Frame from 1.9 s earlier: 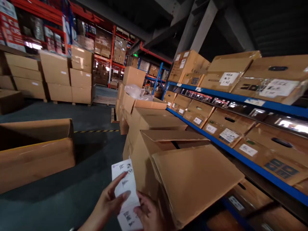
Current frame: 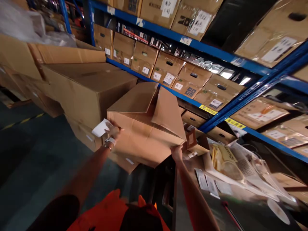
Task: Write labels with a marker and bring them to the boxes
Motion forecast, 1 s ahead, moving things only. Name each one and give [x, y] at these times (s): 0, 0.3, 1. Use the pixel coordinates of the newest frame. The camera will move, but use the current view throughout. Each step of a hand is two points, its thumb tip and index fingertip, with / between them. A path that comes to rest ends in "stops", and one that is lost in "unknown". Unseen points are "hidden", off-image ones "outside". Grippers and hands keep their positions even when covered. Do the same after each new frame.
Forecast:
cardboard box with loose top flaps: [146, 125] [139, 124] [145, 122]
white handwritten paper labels: [102, 128] [91, 134] [113, 162]
left hand: [122, 126]/[116, 123] [119, 122]/[120, 123] [112, 147]/[111, 139]
right hand: [170, 146]/[176, 143] [153, 147]/[154, 147] [116, 156]/[115, 152]

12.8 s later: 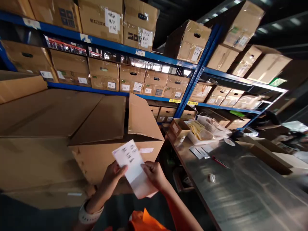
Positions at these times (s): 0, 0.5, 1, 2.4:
white handwritten paper labels: [134, 169] [128, 184] [138, 201] [135, 186]
left hand: [127, 163]/[128, 161] [129, 190]/[132, 185] [131, 188]/[138, 180] [132, 170]/[134, 175]
right hand: [141, 163]/[144, 172] [137, 177]/[132, 171] [138, 189]/[139, 186] [136, 171]/[133, 170]

